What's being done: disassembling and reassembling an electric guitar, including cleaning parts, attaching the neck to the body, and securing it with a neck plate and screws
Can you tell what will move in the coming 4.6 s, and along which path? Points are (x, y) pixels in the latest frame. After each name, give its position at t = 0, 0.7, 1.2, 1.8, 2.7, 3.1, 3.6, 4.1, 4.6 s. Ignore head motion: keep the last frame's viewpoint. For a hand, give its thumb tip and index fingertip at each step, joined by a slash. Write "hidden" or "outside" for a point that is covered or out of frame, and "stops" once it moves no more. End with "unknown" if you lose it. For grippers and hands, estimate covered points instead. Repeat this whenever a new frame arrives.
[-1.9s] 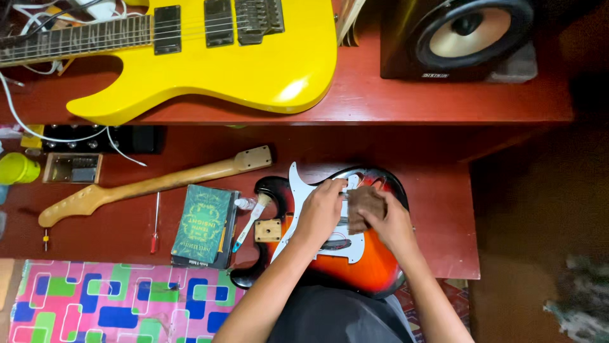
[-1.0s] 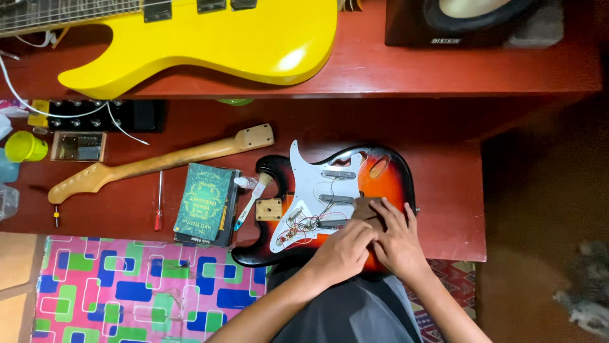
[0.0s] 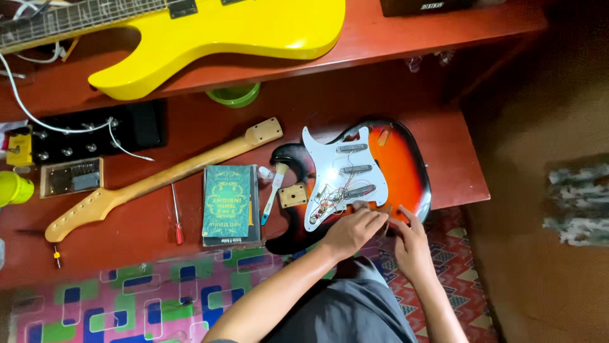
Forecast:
brown cleaning cloth: (379, 217) (336, 181) (296, 178) (149, 197) (148, 203) stops
white pickguard with pickups: (341, 179) (346, 174) (342, 180) (354, 181) (318, 190) (242, 190) (324, 111) (324, 113) (319, 111)
left hand: (372, 219)/(389, 214) (340, 184)/(337, 134) (302, 165)/(282, 135) (153, 186)/(148, 174) (257, 243)/(263, 225) (166, 237)/(182, 221) (284, 136)/(287, 130) (291, 132)/(290, 131) (261, 162)/(262, 151)
right hand: (400, 238)/(388, 221) (396, 189)/(388, 179) (383, 186)/(386, 171) (388, 189)/(390, 188) (370, 213)/(368, 206) (282, 215)/(283, 208) (350, 111)/(353, 108) (350, 114)/(354, 112) (338, 105)/(346, 111)

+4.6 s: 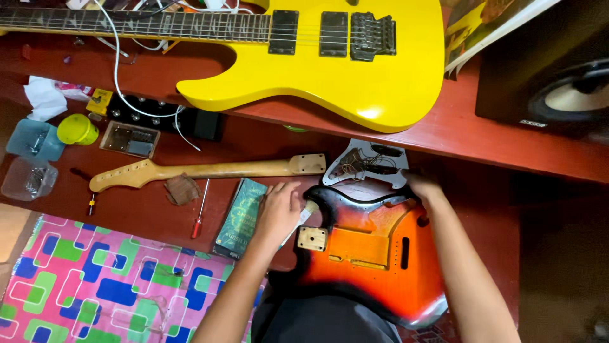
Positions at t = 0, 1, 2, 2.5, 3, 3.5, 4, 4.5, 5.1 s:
brown cleaning cloth: (181, 190) (181, 190) (181, 190) (181, 190) (180, 186) (143, 192) (88, 157) stops
white paintbrush with teal tip: (301, 221) hidden (307, 208) (296, 209) (190, 204) (155, 191) (103, 171) (91, 179) (91, 179)
small clear spray bottle: hidden hidden (292, 203) (189, 218) (169, 203) (60, 203) (79, 177) (76, 181) (65, 181)
left hand: (295, 197)/(300, 186) (302, 202)/(304, 193) (292, 211)/(292, 199) (183, 224)/(182, 210) (162, 207)/(162, 195) (48, 202)/(43, 189) (59, 183)/(60, 174) (54, 183)/(54, 169) (46, 185)/(34, 160)
right hand: (391, 170)/(397, 176) (406, 173)/(414, 167) (309, 226)/(307, 218) (284, 227)/(299, 206) (177, 212)/(186, 199) (131, 199)/(142, 189) (77, 157)/(88, 160) (68, 179)/(83, 174) (99, 194)/(109, 184)

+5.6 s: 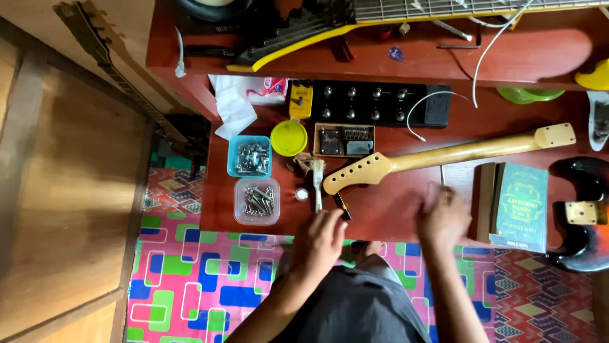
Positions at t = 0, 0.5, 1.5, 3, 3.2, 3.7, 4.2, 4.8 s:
wooden guitar neck: (451, 154) (451, 154) (451, 154) (468, 147) (459, 146) (479, 145) (521, 164) (507, 190)
red-handled screwdriver: (443, 186) (419, 198) (384, 172) (539, 151) (514, 141) (543, 136) (578, 166) (570, 198)
left hand: (345, 225)/(344, 213) (356, 214)/(348, 195) (365, 186)/(358, 173) (480, 154)/(479, 139) (479, 153)/(478, 140) (482, 155)/(493, 135) (529, 177)/(544, 155) (522, 204)/(535, 185)
right hand: (426, 189)/(443, 187) (410, 203)/(415, 190) (383, 176)/(386, 164) (550, 161)/(544, 138) (521, 148)/(528, 144) (549, 151)/(554, 142) (599, 186)/(593, 158) (582, 215)/(579, 191)

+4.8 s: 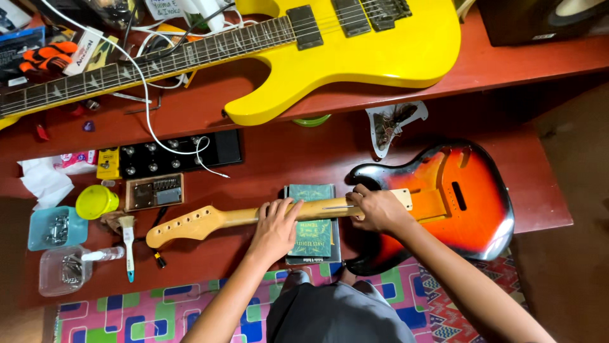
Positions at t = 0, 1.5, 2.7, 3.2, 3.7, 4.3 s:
sunburst guitar body with black back: (433, 205) (434, 206) (517, 171) (497, 173) (459, 183) (441, 192)
red-handled screwdriver: (344, 207) hidden hidden hidden (387, 275) (373, 240)
left hand: (294, 223)/(302, 203) (401, 281)/(385, 240) (519, 245)/(482, 212) (476, 176)/(441, 170) (382, 220)/(366, 227) (374, 204)/(371, 212)
right hand: (352, 222)/(352, 199) (440, 258)/(444, 216) (488, 228)/(505, 192) (457, 188)/(476, 156) (402, 170)/(411, 153) (381, 165)/(387, 161)

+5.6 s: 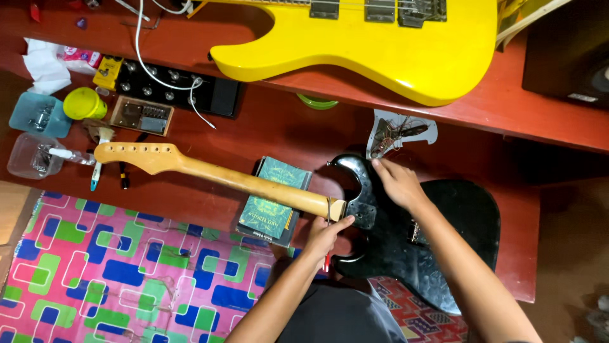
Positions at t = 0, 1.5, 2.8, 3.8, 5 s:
wooden guitar neck: (224, 175) (208, 177) (223, 174) (228, 172) (222, 172)
red-handled screwdriver: (328, 238) hidden (283, 223) (302, 215) (284, 233)
stack of books with green cover: (273, 201) (273, 201) (316, 212) (319, 213) (317, 208)
left hand: (355, 216)/(341, 216) (330, 219)/(325, 222) (328, 244)/(290, 210) (338, 221)/(345, 197) (339, 236)/(325, 218)
right hand: (373, 158)/(372, 162) (336, 226)/(341, 202) (338, 224)/(349, 202) (366, 209)/(385, 161) (349, 227)/(353, 206)

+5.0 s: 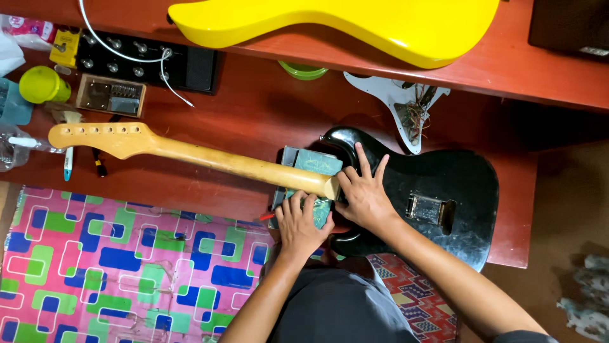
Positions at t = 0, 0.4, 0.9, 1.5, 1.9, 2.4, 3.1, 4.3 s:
red-handled screwdriver: (273, 215) (272, 219) (267, 218) (295, 185) (296, 176) (306, 167) (289, 175) (293, 170)
left hand: (330, 216)/(314, 197) (328, 216)/(311, 197) (327, 218)/(305, 194) (338, 202)/(341, 178) (337, 202)/(345, 171) (336, 202)/(344, 179) (322, 205)/(333, 173) (325, 201)/(331, 176)
right hand: (340, 205)/(343, 183) (342, 205)/(345, 182) (336, 209)/(337, 169) (355, 190)/(374, 138) (356, 203)/(362, 158) (348, 209)/(347, 174) (387, 189)/(404, 153) (366, 199)/(394, 146)

